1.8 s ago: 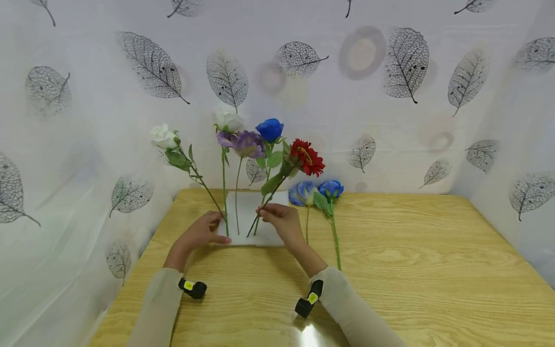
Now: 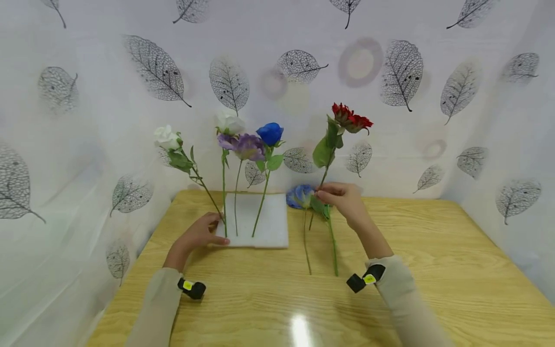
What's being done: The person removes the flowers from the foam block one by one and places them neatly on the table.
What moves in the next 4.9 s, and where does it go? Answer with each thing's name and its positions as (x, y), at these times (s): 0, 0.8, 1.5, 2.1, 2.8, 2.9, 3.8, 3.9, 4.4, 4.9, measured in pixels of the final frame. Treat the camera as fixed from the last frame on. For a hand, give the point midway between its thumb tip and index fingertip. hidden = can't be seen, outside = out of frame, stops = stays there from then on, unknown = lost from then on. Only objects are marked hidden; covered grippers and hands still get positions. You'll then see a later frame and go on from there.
red flower with stem: (330, 157) (351, 182) (354, 200) (352, 209) (351, 215) stops
right hand: (317, 191) (348, 215) (358, 236) (356, 242) (355, 245) (356, 245) (349, 236) (344, 232) (303, 209) (271, 206)

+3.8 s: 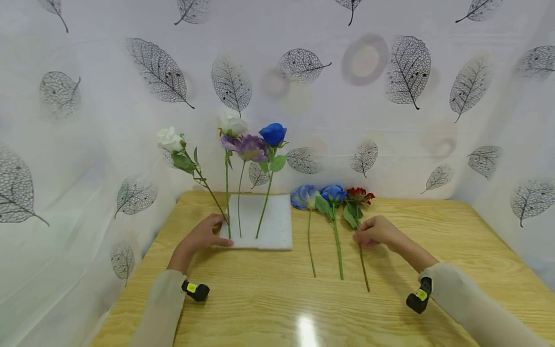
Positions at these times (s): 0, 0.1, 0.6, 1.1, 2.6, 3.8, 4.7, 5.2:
right hand: (354, 238) (349, 233) (307, 210) (275, 207) (262, 214) (263, 213) (264, 210) (268, 206)

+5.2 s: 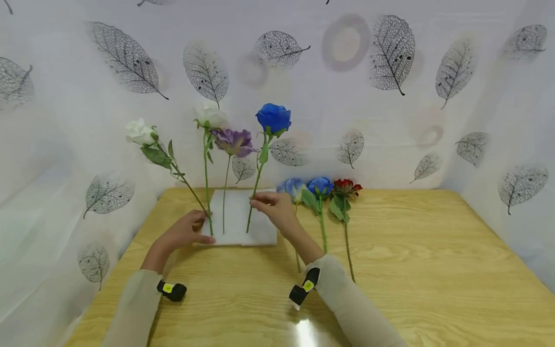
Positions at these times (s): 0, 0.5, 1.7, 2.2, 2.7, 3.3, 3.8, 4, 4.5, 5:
blue rose with stem: (263, 158) (260, 146) (348, 185) (374, 201) (378, 215) (376, 223) (376, 223) (370, 219) stops
right hand: (250, 200) (258, 193) (350, 212) (373, 225) (377, 233) (375, 239) (376, 235) (377, 232) (377, 223) (357, 209)

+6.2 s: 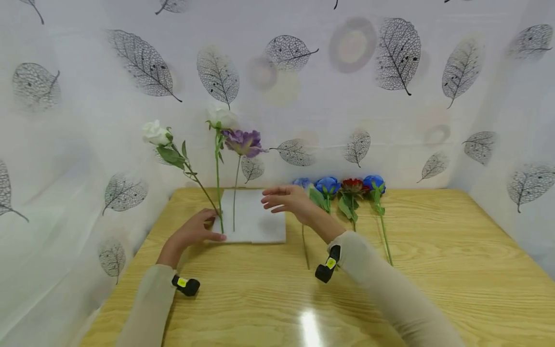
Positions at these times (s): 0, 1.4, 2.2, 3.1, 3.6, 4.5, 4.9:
purple flower with stem: (239, 157) (239, 157) (235, 161) (236, 167) (239, 167) (264, 158) (286, 162)
right hand: (265, 196) (234, 204) (230, 212) (228, 214) (228, 212) (260, 214) (284, 217)

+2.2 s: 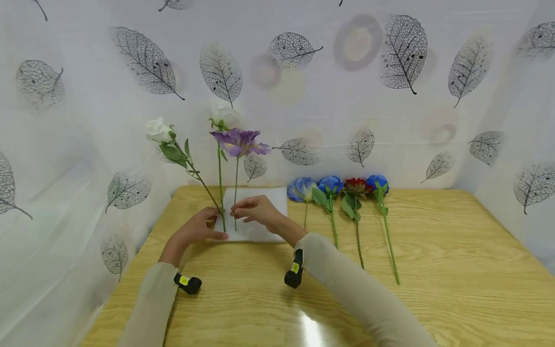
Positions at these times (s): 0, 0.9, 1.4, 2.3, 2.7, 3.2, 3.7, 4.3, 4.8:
purple flower with stem: (238, 160) (238, 166) (241, 166) (267, 157) (288, 161) (328, 159) (376, 159) (406, 169) (414, 180)
right hand: (232, 211) (230, 212) (230, 211) (262, 214) (287, 216) (324, 215) (367, 213) (401, 218) (411, 223)

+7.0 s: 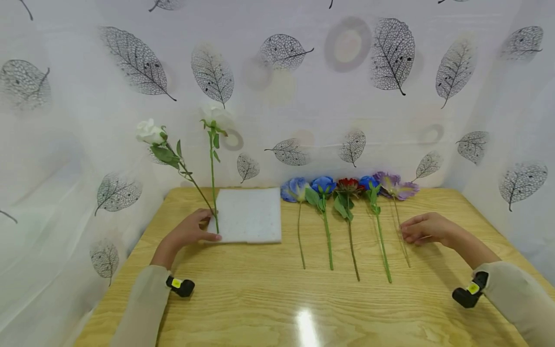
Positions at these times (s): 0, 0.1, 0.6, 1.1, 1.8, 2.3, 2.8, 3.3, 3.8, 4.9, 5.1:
white rose with straight green stem: (212, 156) (212, 156) (212, 156) (212, 156) (212, 156) (212, 156) (212, 156) (212, 156) (200, 156) stops
right hand: (401, 230) (402, 228) (392, 213) (347, 206) (256, 206) (225, 205) (217, 205) (215, 207) (210, 209) stops

